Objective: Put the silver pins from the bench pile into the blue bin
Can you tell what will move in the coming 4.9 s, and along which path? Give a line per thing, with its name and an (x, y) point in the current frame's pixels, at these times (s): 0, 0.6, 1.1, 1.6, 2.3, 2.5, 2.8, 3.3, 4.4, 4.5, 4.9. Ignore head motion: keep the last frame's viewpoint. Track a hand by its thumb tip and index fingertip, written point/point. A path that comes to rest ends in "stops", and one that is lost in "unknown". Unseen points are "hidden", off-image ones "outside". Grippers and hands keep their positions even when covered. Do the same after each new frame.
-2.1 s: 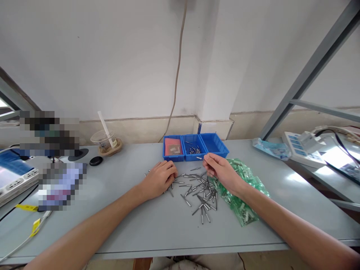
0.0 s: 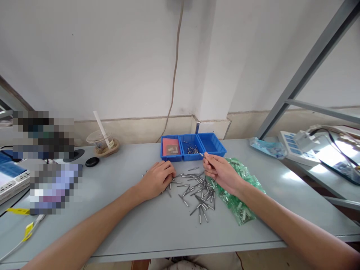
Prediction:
silver metal pin: (202, 155) (198, 156) (194, 161) (197, 158) (203, 153) (202, 152) (201, 152) (194, 164) (201, 158) (201, 158) hidden
right hand: (205, 153)/(210, 166) (202, 156)/(202, 164) (199, 164)/(200, 165) (201, 158)/(202, 166) (206, 152)/(209, 164) (206, 153)/(206, 160) (205, 154)/(206, 160) (197, 163)/(200, 165) (203, 155)/(202, 160) (203, 155)/(202, 160) (204, 154)/(201, 150)

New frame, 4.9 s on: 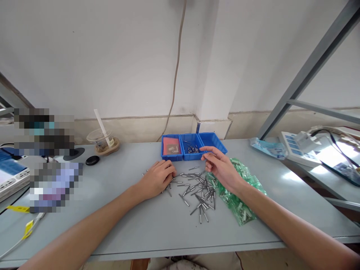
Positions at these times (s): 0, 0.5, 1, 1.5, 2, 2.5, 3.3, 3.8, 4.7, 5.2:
right hand: (205, 153)/(202, 150) (196, 171)/(191, 169) (198, 170)/(197, 173) (200, 164)/(199, 168) (200, 164)/(200, 168) (199, 163)/(202, 169) (199, 163)/(202, 170) (200, 162)/(202, 168) (198, 166)/(200, 171) (198, 164)/(200, 170)

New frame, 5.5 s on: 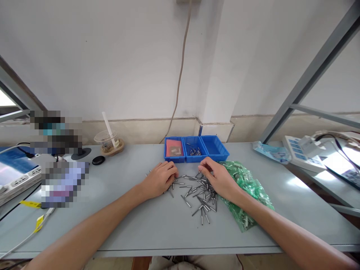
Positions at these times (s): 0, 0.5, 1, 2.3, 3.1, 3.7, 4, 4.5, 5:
silver metal pin: hidden (202, 171) (202, 170) (202, 168) (201, 167) (198, 162) (198, 160) (201, 158) (201, 157)
right hand: (200, 166)/(202, 170) (202, 165)/(202, 169) (204, 162)/(204, 167) (204, 161)/(203, 166) (206, 161)/(205, 165) (204, 163)/(207, 168) (202, 164)/(208, 169) (205, 160)/(202, 160) (205, 160)/(203, 160)

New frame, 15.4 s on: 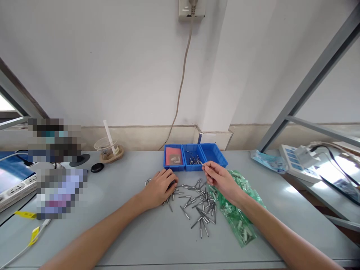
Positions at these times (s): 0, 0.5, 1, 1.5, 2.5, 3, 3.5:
silver metal pin: (201, 164) (197, 165) (196, 167) (200, 162) (203, 168) (199, 164) (198, 171)
right hand: (206, 165)/(204, 170) (199, 168)/(202, 173) (197, 172)/(200, 176) (202, 165)/(203, 171) (202, 169)/(206, 171) (203, 168)/(202, 174) (201, 174)/(205, 176)

